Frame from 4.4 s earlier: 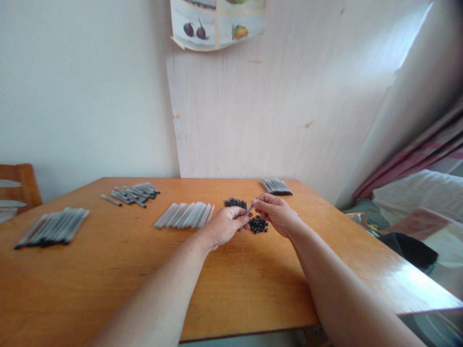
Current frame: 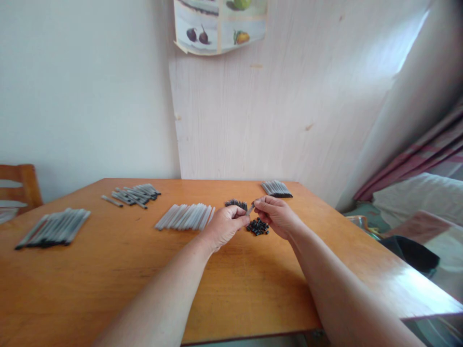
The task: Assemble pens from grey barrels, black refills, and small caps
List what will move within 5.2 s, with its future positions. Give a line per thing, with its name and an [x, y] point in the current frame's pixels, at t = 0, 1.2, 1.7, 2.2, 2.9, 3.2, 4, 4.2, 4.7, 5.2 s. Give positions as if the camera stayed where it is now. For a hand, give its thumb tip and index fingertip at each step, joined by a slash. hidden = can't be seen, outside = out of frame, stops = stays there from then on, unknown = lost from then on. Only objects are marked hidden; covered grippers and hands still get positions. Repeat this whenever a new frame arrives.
grey pen barrel: [246, 216] [246, 217] [248, 218] [248, 212] [239, 207] [238, 205] [228, 198] [223, 198] [225, 198] [227, 199]
small black end cap: [254, 205] [256, 204] [260, 200] [251, 192] [238, 187] [237, 186] [217, 183] [211, 183] stops
small translucent white cap: hidden hidden hidden hidden hidden hidden [251, 217] [246, 216] [241, 215] [241, 215]
left hand: [251, 218]/[250, 219] [251, 220]/[249, 223] [257, 218]/[253, 221] [254, 210]/[251, 212] [245, 204]/[242, 205] [243, 203]/[241, 204] [232, 195]/[228, 198] [228, 194]/[224, 197] [226, 194]/[225, 196] [229, 195]/[229, 198]
right hand: [257, 203]/[259, 208] [258, 201]/[262, 207] [263, 197]/[265, 202] [280, 190]/[283, 197] [278, 220]/[277, 222] [277, 224]/[277, 224] [253, 216]/[255, 216] [246, 220]/[246, 219] [242, 220]/[245, 220] [241, 221]/[244, 220]

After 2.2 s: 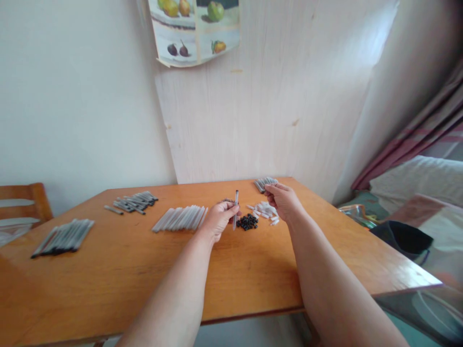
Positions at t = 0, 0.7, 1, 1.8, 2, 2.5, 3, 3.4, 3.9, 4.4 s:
grey pen barrel: [236, 209] [228, 205] [226, 204] [216, 199] [212, 198] [214, 199] [216, 199] stops
small black end cap: [237, 191] [225, 187] [225, 186] [205, 185] [200, 186] [199, 187] [202, 187] [206, 188] [204, 189] [204, 191]
small translucent white cap: hidden hidden hidden [240, 214] [234, 214] [230, 213] [230, 213] [230, 212] stops
left hand: [240, 207]/[239, 209] [232, 202]/[231, 204] [230, 201]/[230, 203] [219, 195]/[217, 198] [215, 194]/[214, 198] [214, 195]/[214, 197] [218, 196]/[217, 198] [221, 196]/[220, 199] stops
right hand: [264, 187]/[267, 193] [268, 216]/[268, 217] [268, 219]/[268, 219] [241, 213]/[243, 213] [234, 217]/[235, 216] [231, 218]/[233, 217] [230, 218]/[233, 217] [230, 217]/[233, 216] [233, 212]/[235, 212] [234, 213]/[235, 212]

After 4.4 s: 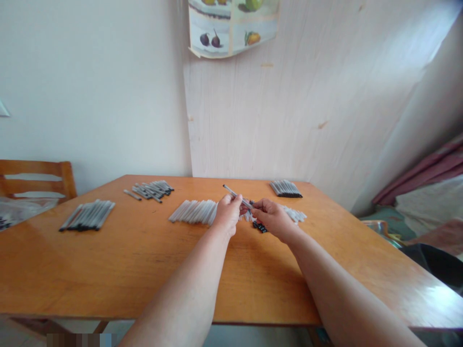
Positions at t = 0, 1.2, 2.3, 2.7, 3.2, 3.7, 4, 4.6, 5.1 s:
grey pen barrel: [238, 198] [238, 198] [240, 196] [244, 198] [253, 204] [255, 209] [257, 200] [296, 179] [294, 184]
small black end cap: [224, 186] [223, 188] [230, 181] [244, 181] [266, 199] hidden hidden hidden hidden
left hand: [243, 195]/[243, 198] [244, 196]/[243, 200] [245, 196]/[244, 197] [249, 201]/[249, 198] [249, 210]/[251, 207] [246, 209]/[250, 206] [244, 206]/[243, 195] [241, 206]/[240, 198] [241, 206]/[240, 200]
right hand: [253, 212]/[253, 212] [253, 212]/[253, 213] [251, 214]/[251, 215] [259, 205]/[259, 209] [268, 197]/[266, 202] [263, 210]/[266, 216] [269, 203]/[272, 210] [301, 185]/[302, 191] [298, 188]/[298, 193]

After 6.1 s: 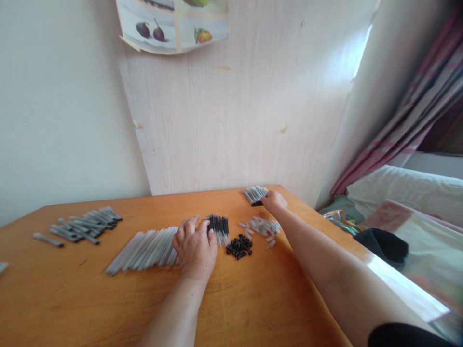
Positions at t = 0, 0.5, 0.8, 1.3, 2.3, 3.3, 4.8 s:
left hand: [210, 232]/[209, 225] [210, 232]/[209, 224] [210, 232]/[209, 224] [209, 232]/[209, 224] [207, 233]/[210, 223] [187, 236]/[185, 235] [188, 242]/[191, 239]

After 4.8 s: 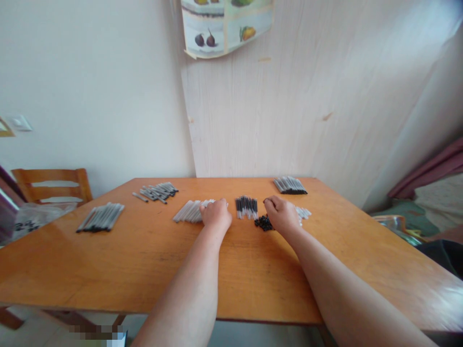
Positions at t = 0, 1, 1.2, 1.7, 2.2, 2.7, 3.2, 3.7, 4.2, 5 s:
grey pen barrel: hidden hidden hidden [231, 201] [244, 199] [241, 197] [248, 202] [246, 197] [232, 193] [228, 191]
left hand: [224, 211]/[226, 209] [227, 212]/[229, 211] [227, 212]/[229, 211] [229, 206]/[228, 198] [247, 203]/[247, 194] [246, 200]/[245, 199] [248, 204]/[253, 197] [242, 201]/[243, 198] [233, 196]/[234, 194] [229, 193]/[230, 192]
right hand: [268, 202]/[266, 208] [267, 202]/[265, 208] [267, 203]/[264, 207] [267, 203]/[263, 207] [247, 214]/[248, 217] [256, 203]/[254, 211] [259, 201]/[260, 210] [265, 197]/[263, 206] [260, 211]/[259, 211] [259, 210]/[259, 211]

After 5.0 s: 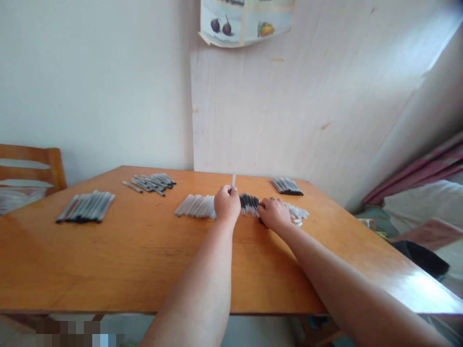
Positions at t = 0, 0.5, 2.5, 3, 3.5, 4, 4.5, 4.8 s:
grey pen barrel: [233, 187] [233, 187] [240, 190] [252, 198] [257, 202] [258, 203] [261, 207] [263, 208]
black pen refill: hidden hidden [287, 190] [286, 189] [286, 189] [282, 191] [284, 193] [277, 198]
left hand: [234, 189]/[234, 188] [235, 188]/[235, 188] [241, 193]/[241, 193] [253, 202]/[254, 202] [256, 206]/[257, 205] [258, 208]/[260, 207] [264, 211]/[265, 212] [267, 209]/[268, 213]
right hand: [262, 207]/[261, 209] [256, 206]/[261, 209] [285, 191]/[283, 186] [304, 182]/[300, 181] [304, 182]/[300, 181] [299, 183]/[295, 183] [300, 183]/[301, 184] [293, 186]/[291, 190]

